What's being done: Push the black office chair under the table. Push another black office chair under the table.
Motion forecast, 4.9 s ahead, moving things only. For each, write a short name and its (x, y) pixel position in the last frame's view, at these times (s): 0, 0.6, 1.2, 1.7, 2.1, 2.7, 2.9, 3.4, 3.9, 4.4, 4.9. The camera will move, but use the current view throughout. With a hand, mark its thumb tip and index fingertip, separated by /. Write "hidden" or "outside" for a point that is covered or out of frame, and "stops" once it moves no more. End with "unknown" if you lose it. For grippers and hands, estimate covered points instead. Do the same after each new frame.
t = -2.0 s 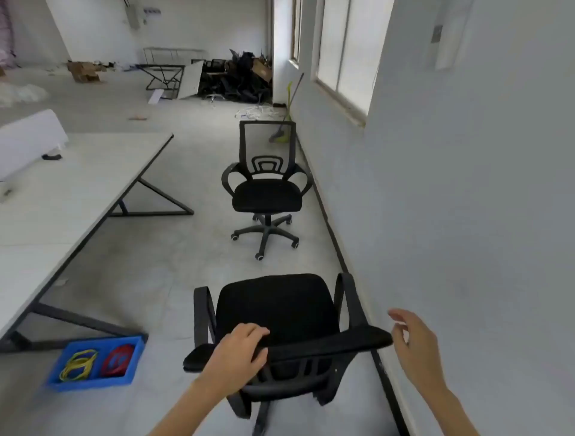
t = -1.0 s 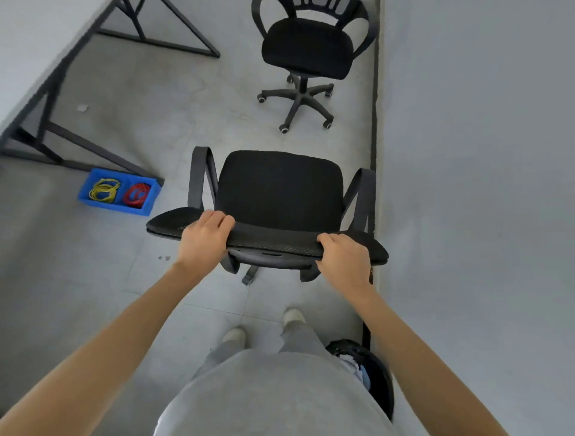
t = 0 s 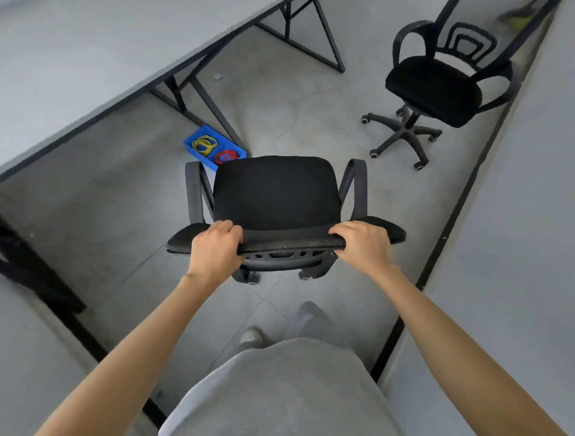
black office chair: (279, 218) (221, 215) (171, 219) (97, 209) (86, 209) (79, 204) (80, 202) (83, 195) (83, 195) (83, 195) hidden
left hand: (230, 267)/(231, 254) (233, 266)/(222, 253) (179, 235)/(167, 230) (40, 225)/(17, 222) outside outside outside outside (186, 173)/(197, 174) (341, 114)/(353, 114) (443, 68)/(454, 68)
right hand: (340, 252)/(333, 238) (294, 188)/(285, 184) (221, 159)/(212, 155) (123, 166)/(116, 158) (98, 179)/(87, 162) (66, 169)/(50, 155) (12, 157)/(34, 151) (41, 131)/(44, 119) (263, 238)/(258, 230) (417, 155)/(413, 145) (512, 103)/(511, 92)

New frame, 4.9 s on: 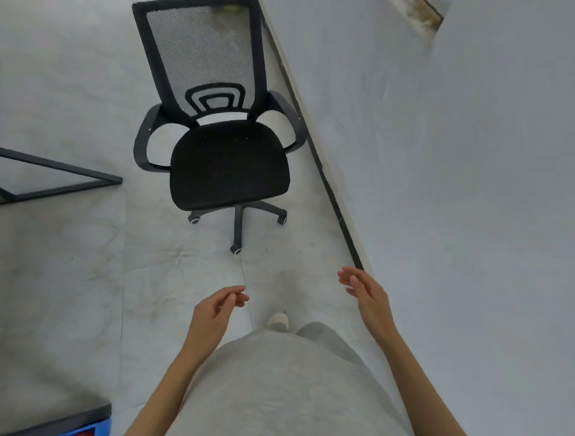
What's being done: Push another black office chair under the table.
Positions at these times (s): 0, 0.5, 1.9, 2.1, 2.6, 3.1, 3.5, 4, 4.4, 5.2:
black office chair: (225, 148) (225, 148) (214, 158) (224, 163) (233, 169) (232, 170) (231, 186) (228, 193) (207, 203) (114, 239)
left hand: (232, 295)/(247, 290) (301, 124)/(311, 119) (258, 18)/(241, 15) (276, 14)/(252, 17) (299, 44)/(285, 49) (295, 49)/(273, 44) (310, 85)/(291, 74) (299, 134)/(296, 125) (275, 147)/(268, 139) (126, 178)/(117, 176)
right hand: (352, 276)/(341, 269) (365, 149)/(357, 144) (244, 1)/outside (260, 6)/(263, 16) (255, 4)/(247, 10) (269, 27)/(256, 28) (285, 63)/(272, 62) (282, 74)/(281, 79) (268, 93)/(262, 93) (133, 118)/(123, 115)

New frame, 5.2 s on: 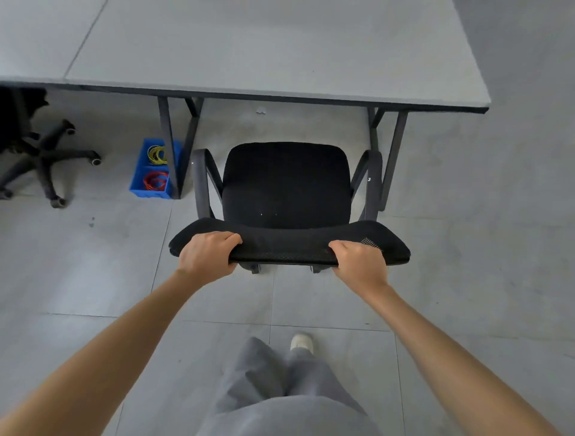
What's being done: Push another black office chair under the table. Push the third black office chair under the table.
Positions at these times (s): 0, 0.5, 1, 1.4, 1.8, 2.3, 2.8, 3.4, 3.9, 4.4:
black office chair: (287, 211) (268, 126) (277, 108) (282, 104) (271, 180) (271, 180) (271, 180) (271, 180) (271, 180) hidden
left hand: (230, 260)/(233, 251) (233, 147)/(234, 144) (244, 121)/(242, 117) (263, 114)/(265, 107) (297, 116)/(310, 114) (479, 137)/(492, 145) (552, 117)/(572, 118) outside outside outside
right hand: (340, 269)/(341, 260) (320, 160)/(316, 151) (321, 127)/(320, 118) (307, 113)/(311, 106) (360, 136)/(357, 127) (471, 235)/(475, 224) outside outside outside outside

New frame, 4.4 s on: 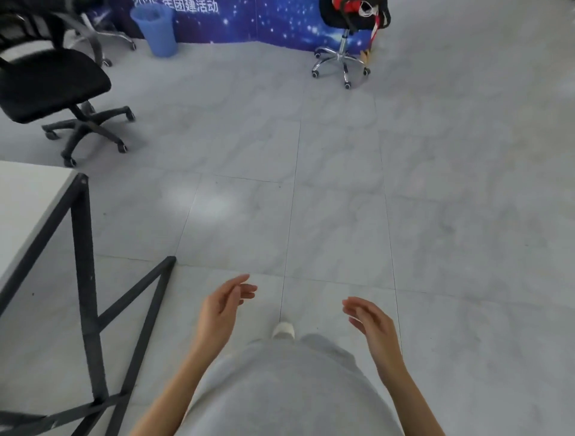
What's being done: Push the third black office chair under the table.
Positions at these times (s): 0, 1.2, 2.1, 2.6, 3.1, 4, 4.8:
black office chair: (54, 81) (54, 81) (54, 81) (54, 81) (54, 81) (54, 81) outside
left hand: (236, 288)/(252, 278) (191, 15)/(196, 5) outside outside outside outside outside
right hand: (359, 309)/(345, 302) (249, 21)/(242, 18) outside outside outside outside outside

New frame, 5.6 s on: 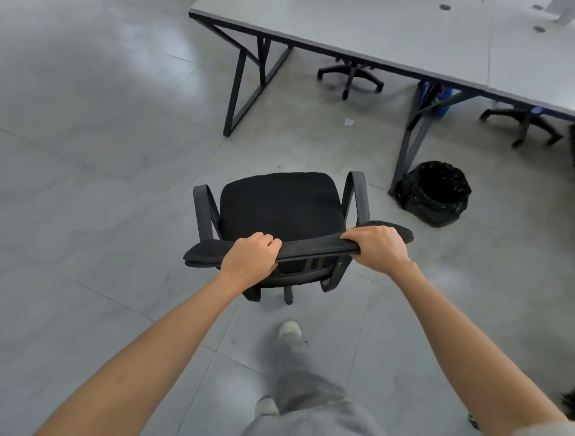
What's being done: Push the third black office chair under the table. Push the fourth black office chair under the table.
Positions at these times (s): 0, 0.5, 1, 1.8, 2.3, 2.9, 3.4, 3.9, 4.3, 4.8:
black office chair: (286, 232) (263, 185) (253, 157) (286, 126) (304, 120) (314, 126) (348, 127) stops
left hand: (278, 253)/(275, 242) (214, 185)/(212, 171) (174, 119)/(177, 105) (226, 66)/(229, 53) (267, 51)/(267, 37) (287, 51)/(284, 36) (304, 14)/(306, 22) (312, 95)/(316, 102) (393, 180)/(391, 190) (490, 288)/(496, 301)
right hand: (351, 245)/(342, 242) (300, 166)/(294, 163) (237, 136)/(240, 132) (280, 76)/(284, 72) (322, 60)/(324, 52) (346, 44)/(341, 42) (345, 37)/(348, 31) (320, 135)/(328, 124) (320, 222)/(329, 218) (513, 430)/(536, 431)

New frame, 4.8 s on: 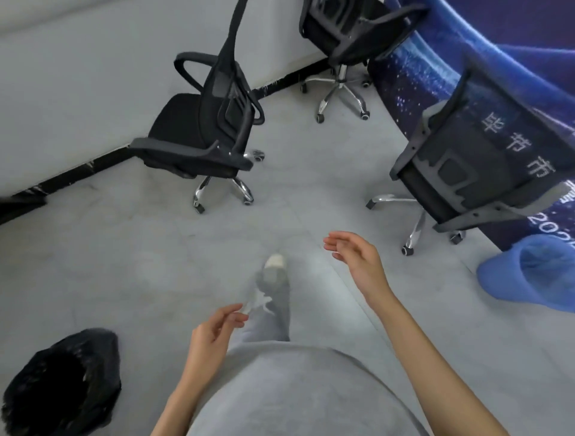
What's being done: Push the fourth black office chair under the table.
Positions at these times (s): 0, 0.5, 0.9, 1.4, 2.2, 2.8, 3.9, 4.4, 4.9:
black office chair with chrome base: (202, 126) (202, 126) (202, 126) (212, 133) (213, 136) (198, 151) (66, 227) (11, 258) outside
left hand: (230, 316)/(244, 308) (277, 91)/(287, 90) (276, 48)/(283, 44) (234, 38)/(229, 40) (257, 58)/(246, 50) (229, 38)/(226, 36) (12, 145)/(9, 148) outside outside
right hand: (338, 245)/(328, 238) (342, 151)/(337, 146) (328, 50)/(322, 41) (254, 15)/(239, 7) (241, 14)/(236, 17) (197, 10)/(192, 17) (6, 103)/(9, 107) outside outside

